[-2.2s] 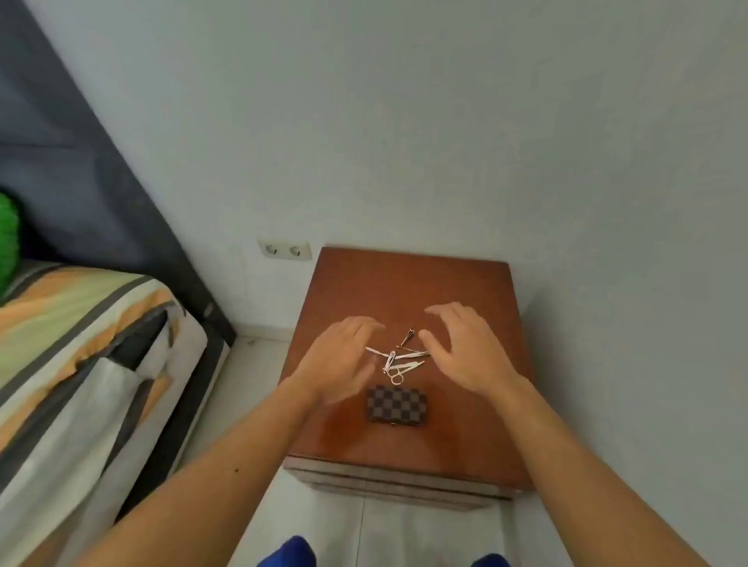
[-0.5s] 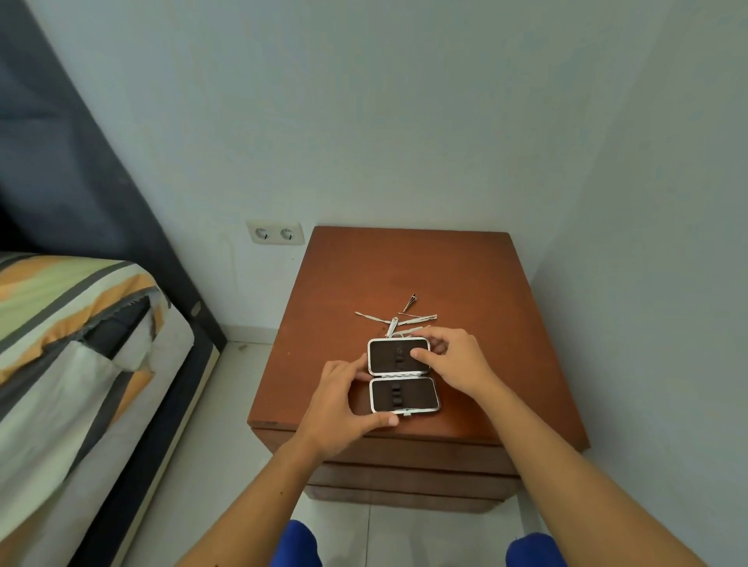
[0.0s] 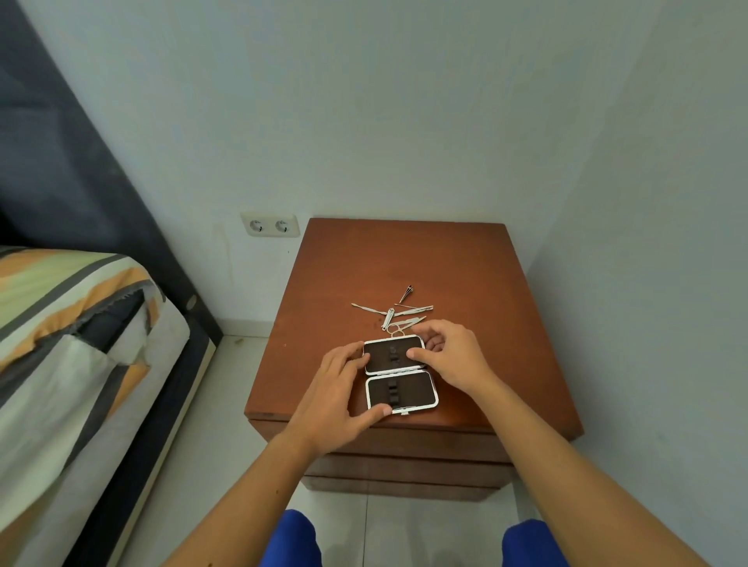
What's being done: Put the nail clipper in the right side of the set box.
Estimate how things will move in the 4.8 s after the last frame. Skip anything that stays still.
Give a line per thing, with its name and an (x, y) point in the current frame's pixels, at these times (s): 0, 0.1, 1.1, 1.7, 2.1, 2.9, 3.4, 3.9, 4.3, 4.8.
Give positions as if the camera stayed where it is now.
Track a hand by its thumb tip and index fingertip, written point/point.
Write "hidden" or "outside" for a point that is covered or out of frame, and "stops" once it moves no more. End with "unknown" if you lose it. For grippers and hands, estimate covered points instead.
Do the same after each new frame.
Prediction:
silver nail clipper: (388, 319) (388, 319) (388, 319) (388, 319) (388, 319) (388, 319) (387, 317) (403, 345) (408, 380) (407, 385)
left hand: (390, 403)/(371, 351) (395, 407)/(375, 368) (408, 418)/(386, 399) (405, 406)/(388, 398) (403, 410)/(389, 388) (390, 407)/(371, 334) stops
right hand: (409, 355)/(411, 333) (404, 355)/(407, 334) (383, 354)/(381, 341) (372, 355)/(369, 342) (390, 351)/(388, 336) (420, 374)/(424, 337) (376, 319)/(388, 304) (402, 342)/(406, 331) (407, 376)/(408, 362) (409, 377)/(409, 358)

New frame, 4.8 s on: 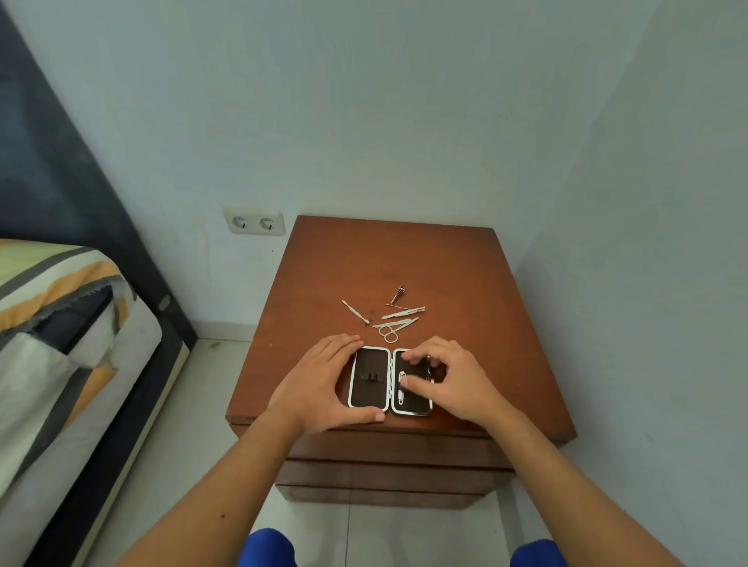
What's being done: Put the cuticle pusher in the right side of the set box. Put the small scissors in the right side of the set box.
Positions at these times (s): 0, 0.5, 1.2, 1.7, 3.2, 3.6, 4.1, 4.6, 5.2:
slanted silver nail clipper: (397, 295) (397, 295) (398, 294) (416, 337) (416, 389) stops
small scissors: (392, 331) (392, 331) (392, 331) (392, 331) (392, 331) (392, 331) (395, 330) (403, 322) (411, 351)
right hand: (403, 380)/(403, 359) (400, 291)/(401, 280) (401, 297)/(401, 294) (424, 336)/(420, 328) (415, 396)/(410, 373) (395, 335)/(390, 324) (386, 336)/(377, 323) (388, 332)/(393, 319) (407, 343)/(409, 332)

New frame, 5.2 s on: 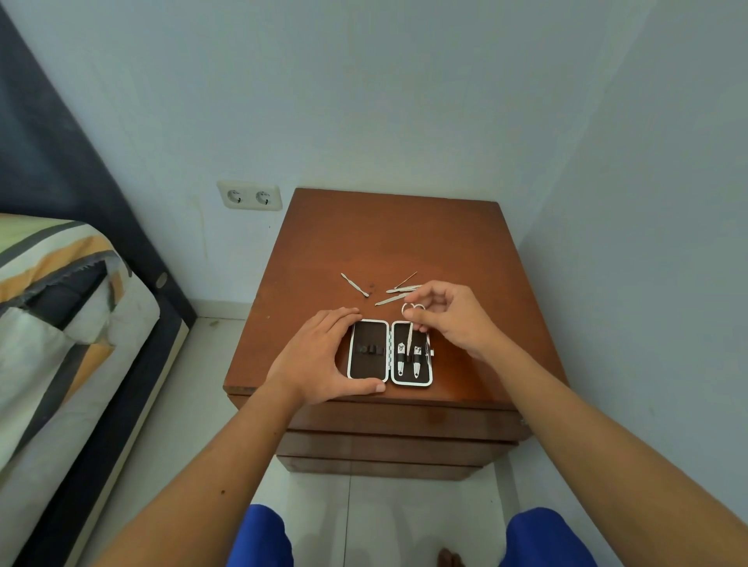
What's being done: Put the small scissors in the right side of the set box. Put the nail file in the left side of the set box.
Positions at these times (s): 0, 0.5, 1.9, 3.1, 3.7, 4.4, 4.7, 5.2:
small scissors: (411, 325) (411, 325) (413, 344) (405, 350) stops
silver tweezers: (403, 290) (403, 290) (403, 290) (402, 289) (403, 284) (375, 317) (373, 323) (371, 349)
right hand: (407, 317)/(410, 306) (404, 319)/(406, 307) (405, 359)/(406, 317) (414, 282)/(410, 280) (409, 304)/(398, 270) (371, 322)/(372, 294) (367, 329)/(370, 302) (367, 364)/(367, 324)

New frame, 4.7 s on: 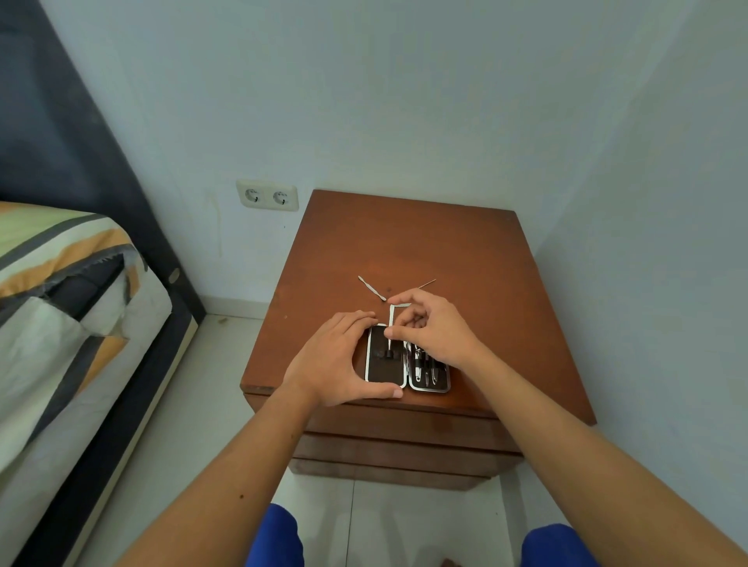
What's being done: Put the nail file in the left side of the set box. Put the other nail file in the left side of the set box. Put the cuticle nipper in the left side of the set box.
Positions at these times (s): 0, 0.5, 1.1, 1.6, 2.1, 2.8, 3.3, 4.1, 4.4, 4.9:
silver tweezers: (390, 327) (388, 354) stops
flat metal nail file: (402, 305) (402, 305) (409, 304) (414, 299) (415, 325) (401, 337) (399, 346) (399, 358) stops
left hand: (403, 388)/(376, 316) (403, 389)/(376, 317) (403, 390)/(376, 316) (403, 390)/(376, 316) (402, 388)/(376, 315) (396, 373)/(376, 319) stops
right hand: (385, 333)/(388, 306) (384, 369)/(384, 328) (424, 301)/(421, 298) (432, 303)/(431, 303) (420, 304)/(411, 303) (405, 317)/(398, 319) (394, 355)/(397, 324) (400, 310)/(396, 303) (378, 290)/(362, 265) (372, 297)/(358, 270)

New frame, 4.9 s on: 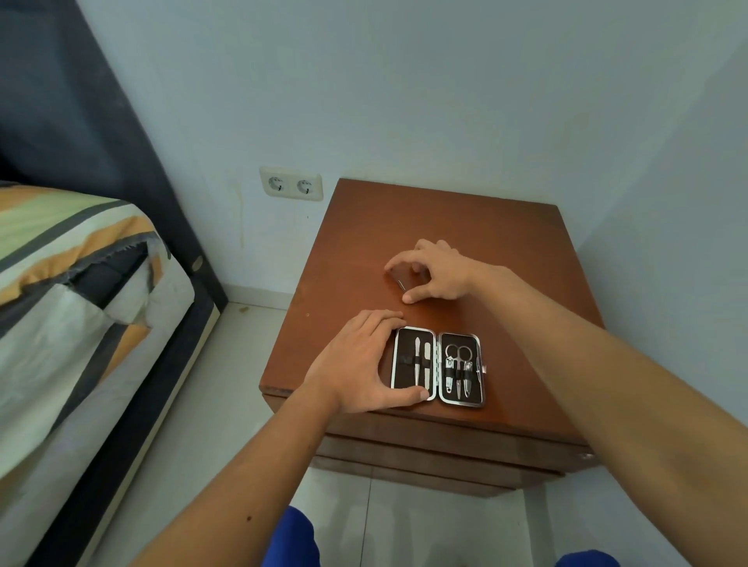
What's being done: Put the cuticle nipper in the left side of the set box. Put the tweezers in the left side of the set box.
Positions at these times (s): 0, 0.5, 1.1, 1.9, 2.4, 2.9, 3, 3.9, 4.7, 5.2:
metal cuticle pusher: (397, 283) (423, 314) (406, 332) (400, 354) (403, 361) stops
thin metal ear pick: (455, 289) (455, 289) (455, 289) (455, 289) hidden hidden hidden (448, 287) (434, 303) (439, 308)
left hand: (428, 389)/(403, 319) (422, 399)/(400, 317) stops
right hand: (399, 297)/(385, 266) (417, 307)/(423, 289) (400, 330)/(410, 313) (396, 374)/(401, 330) (443, 296)/(439, 289) (440, 291)/(439, 292) (443, 290)/(442, 293) (447, 292)/(437, 279) (448, 309)/(445, 298) (452, 305)/(453, 310)

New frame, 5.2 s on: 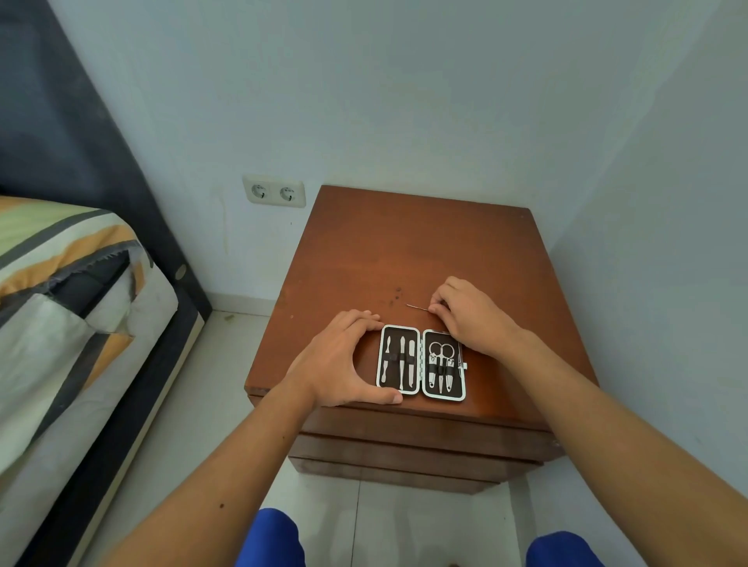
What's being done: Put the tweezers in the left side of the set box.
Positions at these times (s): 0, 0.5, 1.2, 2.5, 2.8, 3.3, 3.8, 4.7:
thin metal ear pick: (418, 307) (420, 313) (420, 316) (400, 333) (399, 337) (395, 342) (395, 348) (394, 355)
right hand: (431, 305)/(433, 309) (438, 317)/(437, 314) (438, 312)/(438, 316) (406, 313)/(403, 323) (406, 317)/(402, 326) (396, 323)/(392, 329) (400, 330)/(394, 320) (392, 366)/(393, 334)

